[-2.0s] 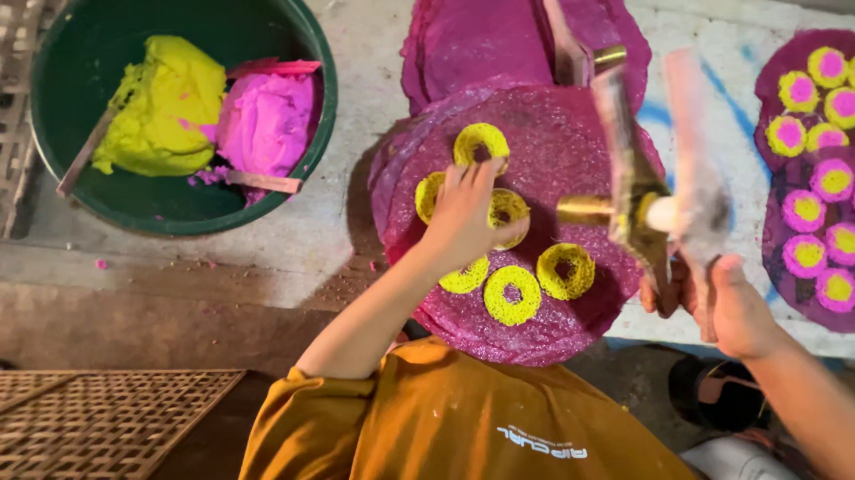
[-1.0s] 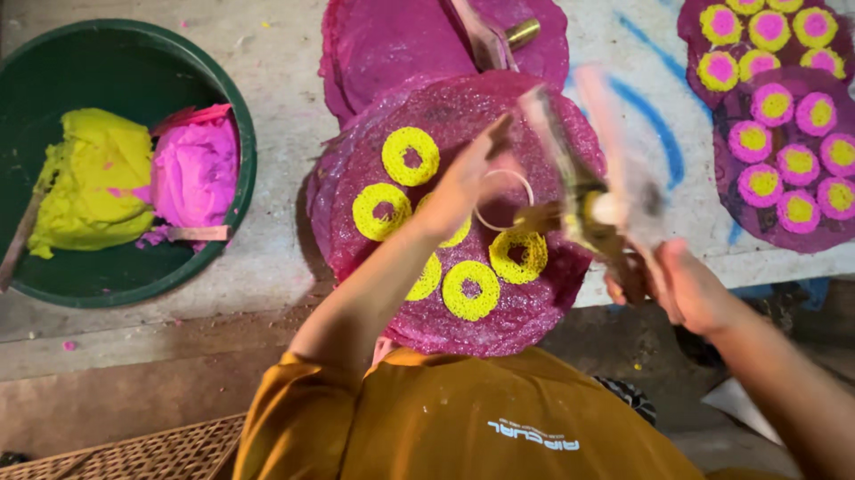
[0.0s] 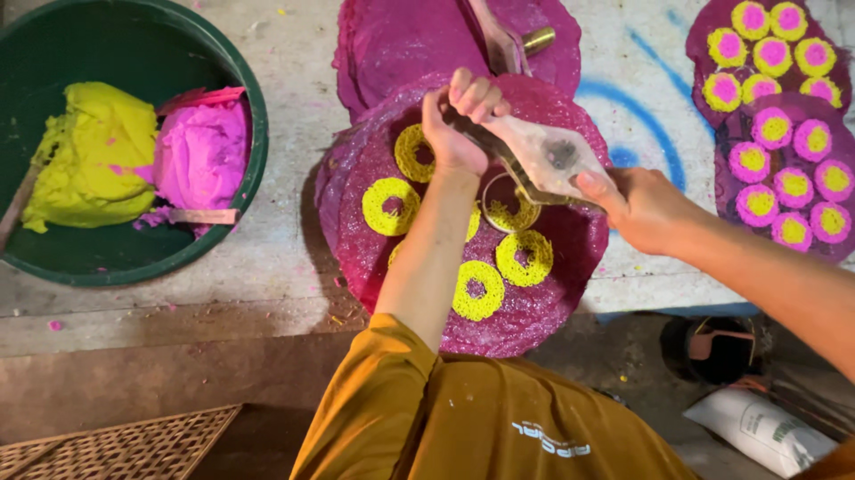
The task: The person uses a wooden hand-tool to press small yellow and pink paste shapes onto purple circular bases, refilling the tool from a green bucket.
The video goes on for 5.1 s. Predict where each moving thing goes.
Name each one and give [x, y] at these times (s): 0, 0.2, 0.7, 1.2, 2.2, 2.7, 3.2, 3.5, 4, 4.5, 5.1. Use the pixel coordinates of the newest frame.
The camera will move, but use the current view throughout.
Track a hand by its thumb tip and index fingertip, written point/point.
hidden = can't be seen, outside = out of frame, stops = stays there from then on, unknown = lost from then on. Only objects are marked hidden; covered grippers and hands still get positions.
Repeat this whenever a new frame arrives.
wooden press with brass nozzle, yellow-stained: [545, 160] [525, 158] [633, 154] [709, 165] [503, 114] [510, 99] [583, 107] [688, 155] [679, 193] [645, 197] [647, 243]
wooden press with brass nozzle, pink-stained: [505, 51] [505, 51] [505, 51] [505, 51] [505, 51] [505, 51] [505, 51] [505, 51] [505, 51] [505, 51] [540, 49]
clear plastic ring mold: [510, 203] [510, 203] [510, 203] [505, 142] [493, 153] [493, 153] [496, 151] [506, 156] [300, 255] [320, 290] [318, 294]
left hand: [448, 86]/[453, 102] [423, 78]/[432, 99] [518, 165]/[521, 128] [508, 185]/[499, 92] [408, 39]/[417, 66] [422, 14]/[431, 46] [506, 115]/[492, 86] [498, 193]/[504, 103] [331, 279]/[246, 221] [338, 286]/[290, 266] [415, 301]/[407, 275]
right hand: [582, 174]/[594, 203] [562, 177]/[569, 204] [704, 186]/[680, 239] [793, 217]/[686, 226] [539, 123]/[559, 166] [547, 117]/[553, 130] [641, 132]/[619, 165] [724, 216]/[647, 224] [666, 235]/[691, 245] [630, 232]/[661, 228] [531, 72]/[546, 53]

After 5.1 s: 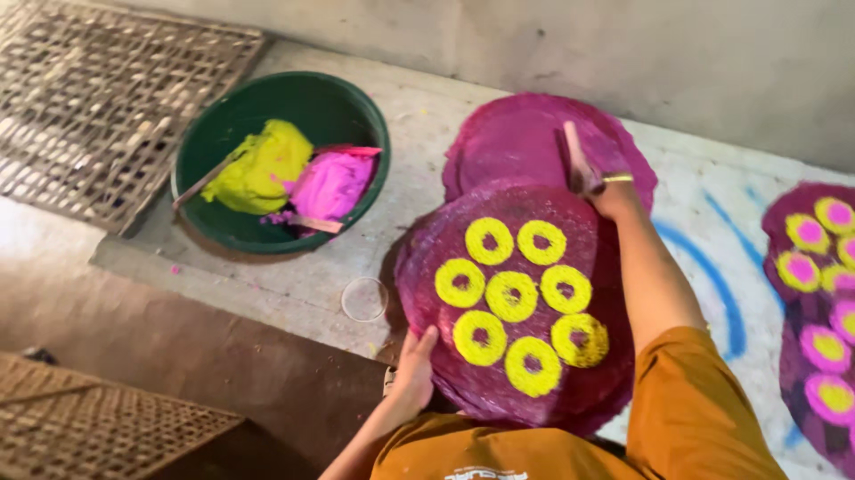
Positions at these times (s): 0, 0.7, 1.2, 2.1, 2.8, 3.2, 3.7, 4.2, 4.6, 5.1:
wooden press with brass nozzle, yellow-stained: [647, 337] [598, 378] hidden hidden hidden hidden hidden hidden hidden hidden
wooden press with brass nozzle, pink-stained: [585, 176] [374, 275] [183, 320] [174, 173] [149, 175] [160, 161] [180, 171] [129, 143] [178, 164] [166, 155]
wooden spatula with pink paste: [315, 224] [315, 224] [315, 224] hidden hidden [290, 164] [294, 177] [299, 191] [305, 151] [218, 160]
left hand: [433, 329]/[433, 310] [380, 292]/[370, 237] [227, 344]/[256, 337] [165, 228]/[206, 210] [186, 208]/[177, 190] [201, 169]/[170, 140] [218, 173]/[187, 148] [163, 150]/[125, 119] [222, 181]/[204, 135] [201, 184]/[172, 141]
right hand: [577, 192]/[592, 183] [445, 276]/[450, 282] [136, 325]/[216, 300] [209, 100]/[207, 112] [317, 227]/[316, 220] [306, 177]/[314, 178] [337, 211]/[340, 213] [330, 194]/[316, 188] [327, 154]/[320, 150] [259, 177]/[247, 161]

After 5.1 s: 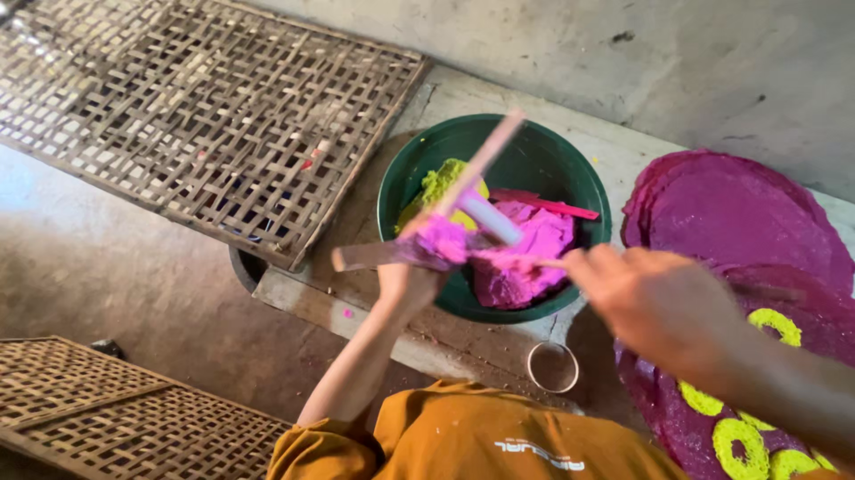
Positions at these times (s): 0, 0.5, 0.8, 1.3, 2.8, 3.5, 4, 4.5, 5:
wooden press with brass nozzle, pink-stained: [441, 229] [444, 201] [455, 203] [477, 254] [457, 191] [410, 166] [671, 341] [753, 466] outside
wooden spatula with pink paste: [541, 261] [532, 277] [516, 279] [630, 290] [503, 246] [516, 289] [560, 298] stops
left hand: [460, 259]/[441, 211] [460, 213]/[428, 167] [466, 221]/[459, 187] [501, 274]/[495, 219] [468, 206]/[447, 166] [430, 181]/[421, 162] [592, 388]/[614, 376] outside/[770, 463] [843, 419]/outside
right hand: [594, 291]/[575, 268] [542, 299]/[528, 267] [526, 294]/[514, 260] [524, 294]/[521, 275] [510, 268]/[504, 226] [535, 304]/[521, 280] [801, 312]/[787, 225] outside outside

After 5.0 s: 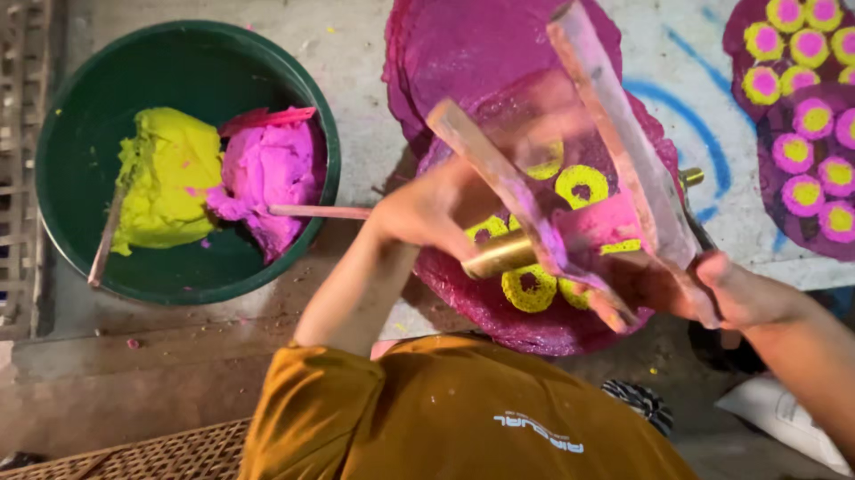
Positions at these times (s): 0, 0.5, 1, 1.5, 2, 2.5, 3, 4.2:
wooden press with brass nozzle, pink-stained: [601, 227] [584, 209] [558, 203] [578, 153] [555, 156] [608, 214] [595, 207] [636, 296]
left hand: [502, 266]/[558, 139] [468, 159]/[494, 104] [438, 102]/[471, 97] [453, 41]/[498, 23] [435, 46]/[482, 49] [503, 106]/[536, 107] [503, 104]/[532, 112] [546, 196]/[581, 189]
right hand: [693, 270]/[592, 287] [645, 235]/[584, 262] [614, 233]/[572, 260] [642, 185]/[585, 203] [599, 189]/[583, 226] [662, 238]/[629, 274] [634, 236]/[630, 270] [675, 309]/[640, 353]

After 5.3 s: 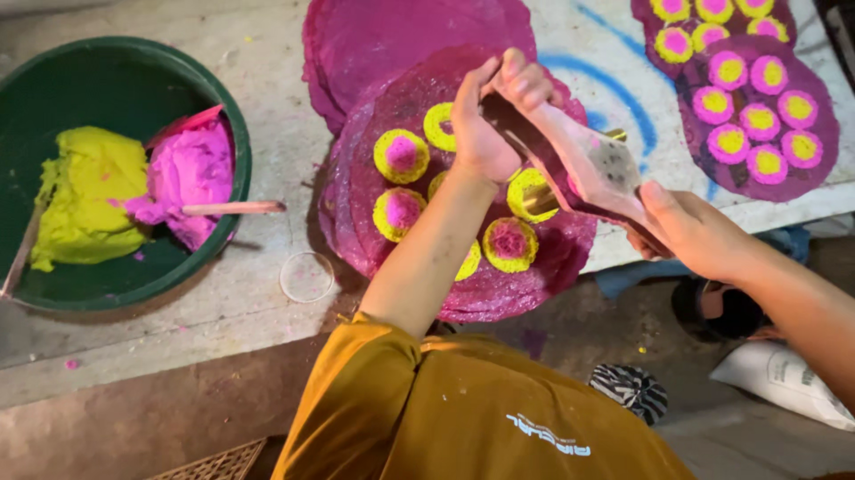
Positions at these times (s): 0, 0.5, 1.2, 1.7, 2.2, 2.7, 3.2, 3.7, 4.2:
wooden press with brass nozzle, pink-stained: [590, 167] [581, 150] [527, 118] [493, 83] [483, 83] outside [359, 33] [355, 25] [355, 25]
left hand: [490, 65]/[506, 80] [491, 66]/[507, 78] [435, 25]/[449, 39] outside outside/[386, 9] outside [69, 334]/[80, 319] [287, 269]/[297, 257] [375, 225]/[368, 208]
right hand: [652, 189]/[640, 245] [628, 168]/[633, 210] [570, 127]/[573, 162] [535, 94]/[545, 137] [510, 84]/[517, 109] outside [356, 45]/[384, 26] [555, 66]/[564, 49] [562, 176]/[572, 160]

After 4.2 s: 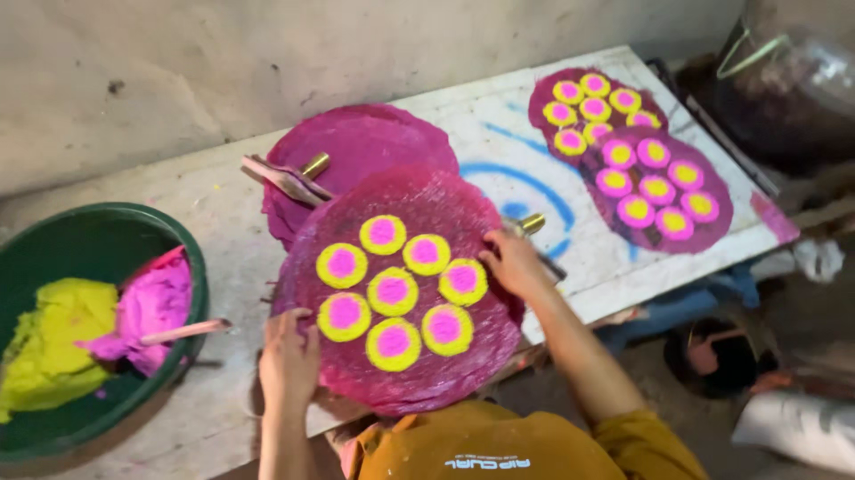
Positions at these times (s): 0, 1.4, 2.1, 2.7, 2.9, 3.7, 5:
wooden press with brass nozzle, pink-stained: [291, 183] [291, 183] [291, 183] [291, 183] [291, 183] [291, 183] [311, 157]
round magenta mesh sheet with paste shapes: [398, 287] [534, 193] [557, 109] [554, 95] stops
bunch of round red and purple mesh sheets: hidden [466, 236] [466, 236] [466, 236] [461, 227] [428, 204] [384, 118]
stack of round purple mesh sheets: [401, 400] [401, 400] [401, 400] [401, 400] [401, 400] [401, 400] [441, 267]
left hand: [313, 330]/[306, 316] [481, 180]/[483, 157] [507, 138]/[497, 124] [422, 290]/[397, 302] [417, 299]/[404, 304] [349, 328]/[304, 328] [385, 296]/[339, 267]
right hand: [482, 256]/[487, 241] [615, 118]/[609, 119] [624, 80]/[625, 71] [542, 196]/[533, 173] [516, 199]/[516, 159] [497, 162]/[495, 131] [342, 185]/[340, 144]

